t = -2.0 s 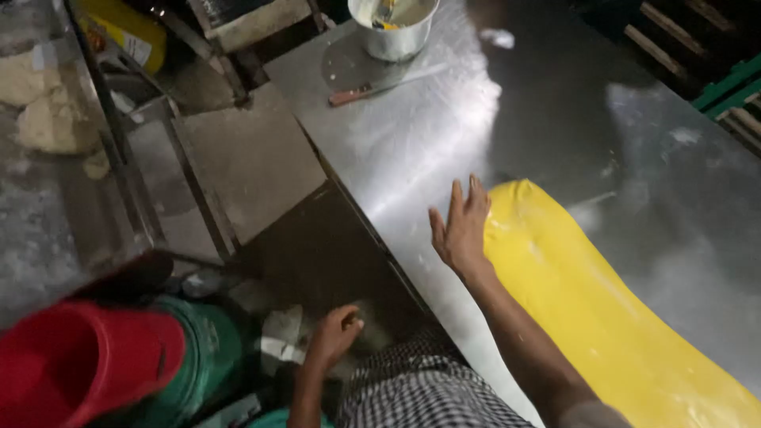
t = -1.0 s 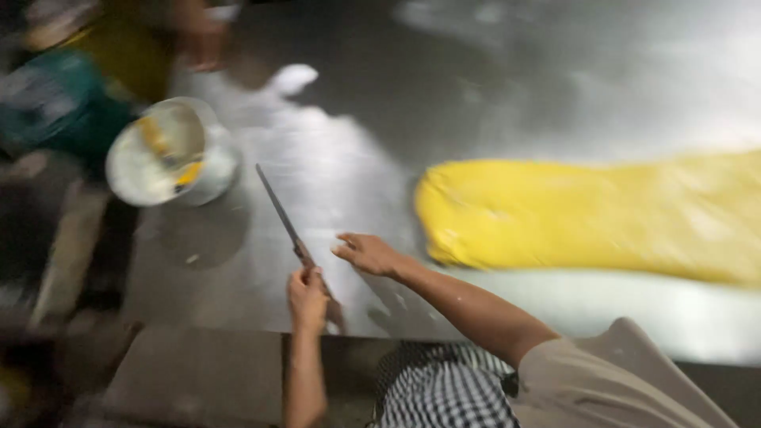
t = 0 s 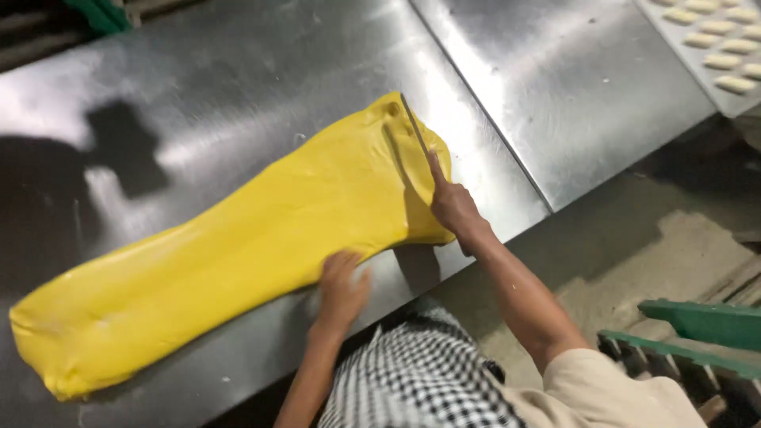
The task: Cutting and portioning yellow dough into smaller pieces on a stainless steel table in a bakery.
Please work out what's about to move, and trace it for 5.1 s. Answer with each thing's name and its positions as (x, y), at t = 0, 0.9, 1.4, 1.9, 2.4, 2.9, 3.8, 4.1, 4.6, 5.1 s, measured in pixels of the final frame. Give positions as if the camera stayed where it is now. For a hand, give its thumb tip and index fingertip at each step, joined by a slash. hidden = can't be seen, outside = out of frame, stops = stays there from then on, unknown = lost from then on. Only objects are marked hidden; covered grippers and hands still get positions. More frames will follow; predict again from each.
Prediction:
long knife with wooden handle: (430, 160) (458, 139) (543, 261) (563, 232) (469, 185) (402, 155) (525, 287) (585, 283) (431, 157) (118, 283)
small yellow dough trimming: hidden (442, 135) (461, 162) (490, 170) (178, 301) (178, 301) (178, 301) (178, 301) hidden hidden
yellow dough strip: hidden hidden hidden hidden hidden hidden (444, 164) (446, 168) (375, 181) outside
left hand: (366, 268)/(359, 254) (430, 179)/(423, 152) (452, 148)/(457, 107) (484, 164)/(476, 139) (104, 377)/(29, 391) outside (417, 132)/(395, 106) (435, 113)/(408, 84) (357, 174)/(324, 157) outside
right hand: (438, 194)/(433, 148) (435, 179)/(440, 138) (548, 326)/(541, 278) (553, 273)/(568, 237) (467, 231)/(461, 181) (397, 169)/(393, 128) (543, 344)/(528, 298) (562, 323)/(561, 318) (426, 198)/(421, 193) (174, 267)/(186, 257)

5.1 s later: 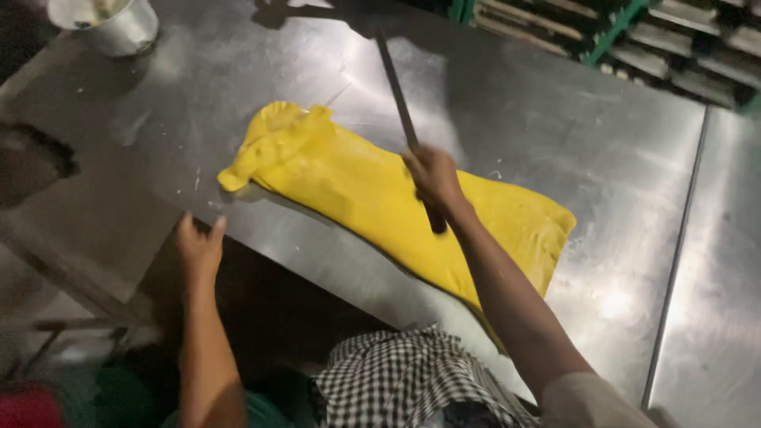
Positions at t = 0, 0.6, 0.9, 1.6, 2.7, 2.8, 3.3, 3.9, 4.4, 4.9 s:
long knife with wooden handle: (409, 133) (533, 234) (547, 204) outside (481, 200) (515, 232) (527, 227) (506, 380) (537, 324) (490, 154)
yellow dough strip: hidden hidden hidden (547, 283) (304, 138) stops
yellow dough strip: hidden hidden hidden hidden hidden hidden hidden (558, 250) (538, 262) (368, 169)
left hand: (222, 220)/(191, 210) (238, 235)/(235, 233) (255, 220)/(251, 213) (610, 214)/(608, 172) (257, 284)/(240, 287) (254, 304)/(243, 307) (290, 232)/(284, 226) (566, 205)/(567, 187) (555, 241)/(576, 217) (301, 189)/(274, 186)
right hand: (404, 155)/(408, 157) (519, 253)/(551, 220) (534, 224)/(563, 194) outside (472, 220)/(488, 193) (493, 254)/(520, 223) (513, 245)/(544, 210) outside/(514, 387) (516, 318)/(517, 320) (464, 152)/(467, 132)

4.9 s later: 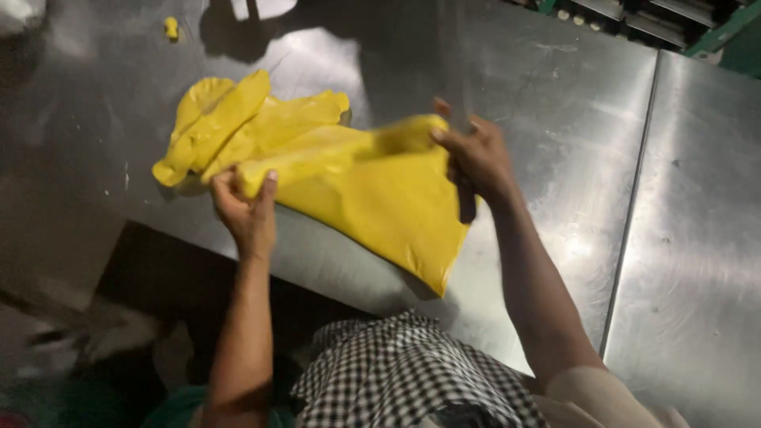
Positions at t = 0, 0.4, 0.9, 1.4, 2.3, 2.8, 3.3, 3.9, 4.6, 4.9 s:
long knife with wooden handle: (461, 131) (462, 214) (479, 187) (431, 340) (505, 111) (433, 200) (463, 181) (401, 357) (531, 219) (475, 98)
yellow dough strip: (339, 152) (303, 143) stops
yellow dough strip: hidden hidden hidden (472, 206) (386, 167) (345, 152) stops
yellow dough strip: hidden hidden hidden hidden hidden hidden hidden (440, 180) (471, 227) (388, 169)
left hand: (271, 176)/(242, 175) (217, 280)/(203, 284) (200, 244)/(192, 237) (422, 174)/(421, 164) (335, 170)/(308, 163) (222, 284)/(213, 288) (188, 258)/(186, 260) (409, 148)/(407, 135) (453, 197)/(439, 182) (343, 196)/(325, 203)
right hand: (435, 129)/(438, 108) (449, 232)/(475, 198) (464, 201)/(493, 169) (414, 391)/(441, 347) (470, 145)/(469, 134) (419, 216)/(446, 178) (462, 189)/(458, 195) (397, 396)/(417, 359) (494, 235)/(493, 225) (455, 119)/(457, 117)

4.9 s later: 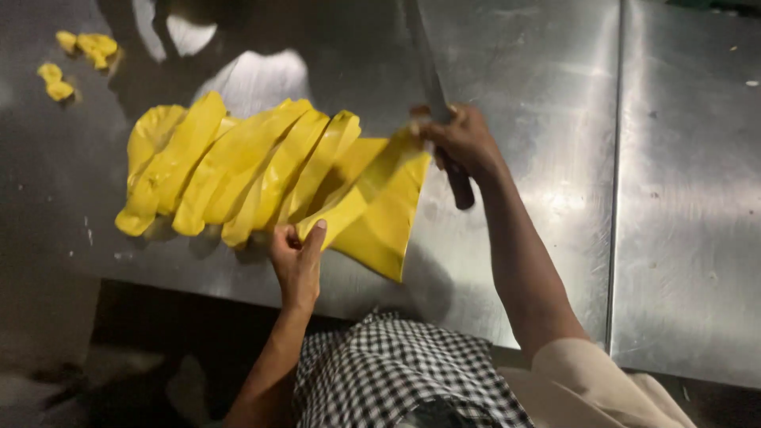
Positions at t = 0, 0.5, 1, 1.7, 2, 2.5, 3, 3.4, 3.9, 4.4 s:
long knife with wooden handle: (436, 101) (403, 197) (411, 161) (379, 347) (337, 180) (98, 220) outside stops
yellow dough strip: (363, 190) (334, 185) stops
long yellow dough strip: hidden hidden hidden (395, 208) (395, 208) (395, 208) (395, 208) (393, 223) (417, 240) (437, 284)
left hand: (324, 232)/(306, 242) (151, 294)/(168, 302) (138, 277)/(144, 295) (145, 262)/(141, 281) (176, 273)/(192, 278) (110, 264)/(102, 269) (92, 249)/(53, 247) (345, 304)/(340, 292) (390, 286)/(372, 244) (402, 286)/(416, 266)
right hand: (422, 132)/(423, 127) (385, 217)/(405, 172) (390, 177)/(406, 141) (361, 377)/(379, 348) (255, 230)/(260, 221) (305, 210)/(303, 196) (421, 202)/(422, 190) (405, 164)/(413, 144) (452, 235)/(459, 218) (484, 302)/(479, 284)

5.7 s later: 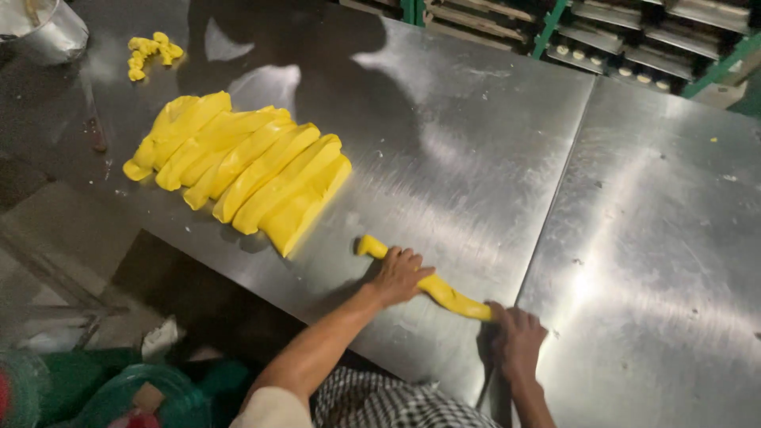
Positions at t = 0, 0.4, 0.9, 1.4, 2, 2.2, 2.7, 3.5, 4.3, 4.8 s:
long yellow dough strip: (430, 285) (491, 339) (516, 316) (481, 324) (455, 345) (456, 316) (423, 325) (450, 360) (485, 351) (441, 285)
left hand: (428, 292)/(434, 267) (500, 387)/(525, 350) (499, 297)/(481, 252) (450, 279)/(446, 241) (372, 320)/(369, 286) (387, 229)/(369, 197) (326, 317)/(336, 289) outside/(574, 395) (452, 369)/(446, 331) (401, 276)/(384, 242)
right hand: (505, 336)/(500, 305) (538, 398)/(563, 368) (597, 323)/(633, 312) (491, 310)/(516, 290) (394, 345)/(414, 315) (413, 258)/(441, 237) (432, 383)/(435, 358) (581, 408)/(608, 382) outside/(615, 413) (479, 314)/(492, 292)

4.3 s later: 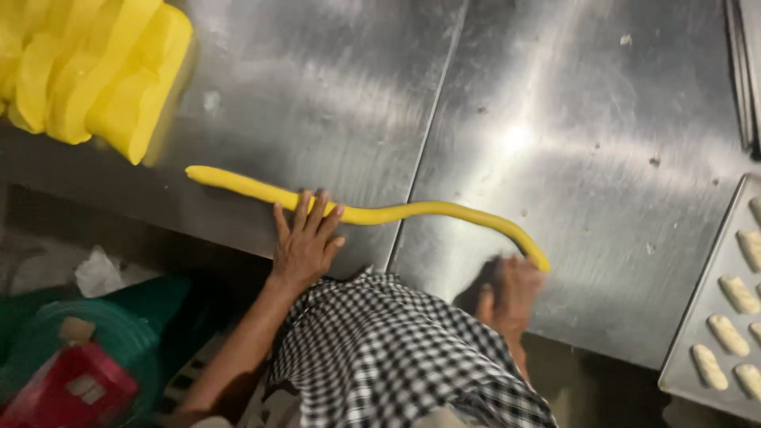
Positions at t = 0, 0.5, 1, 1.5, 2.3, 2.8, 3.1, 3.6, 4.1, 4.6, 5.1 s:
long yellow dough strip: (378, 215) (333, 151) (312, 152) (328, 165) (358, 202) (365, 204) (322, 203) (307, 184) (310, 180) (318, 167) (315, 157)
left hand: (345, 236)/(337, 200) (289, 148)/(262, 109) (219, 81)/(198, 38) (245, 200)/(232, 166) (540, 245)/(532, 235) (545, 224)/(524, 219) (501, 227)/(495, 209) (470, 185)/(466, 175) (473, 155)/(461, 153) (469, 166)/(456, 171) (473, 169)/(468, 166)
right hand: (485, 283)/(501, 256) (376, 178)/(388, 152) (293, 134)/(304, 106) (513, 251)/(540, 240) (537, 248)/(552, 229) (546, 209)/(559, 220) (482, 210)/(495, 200) (431, 149)/(457, 158) (435, 141)/(447, 139) (438, 153)/(449, 148) (433, 160)/(442, 156)

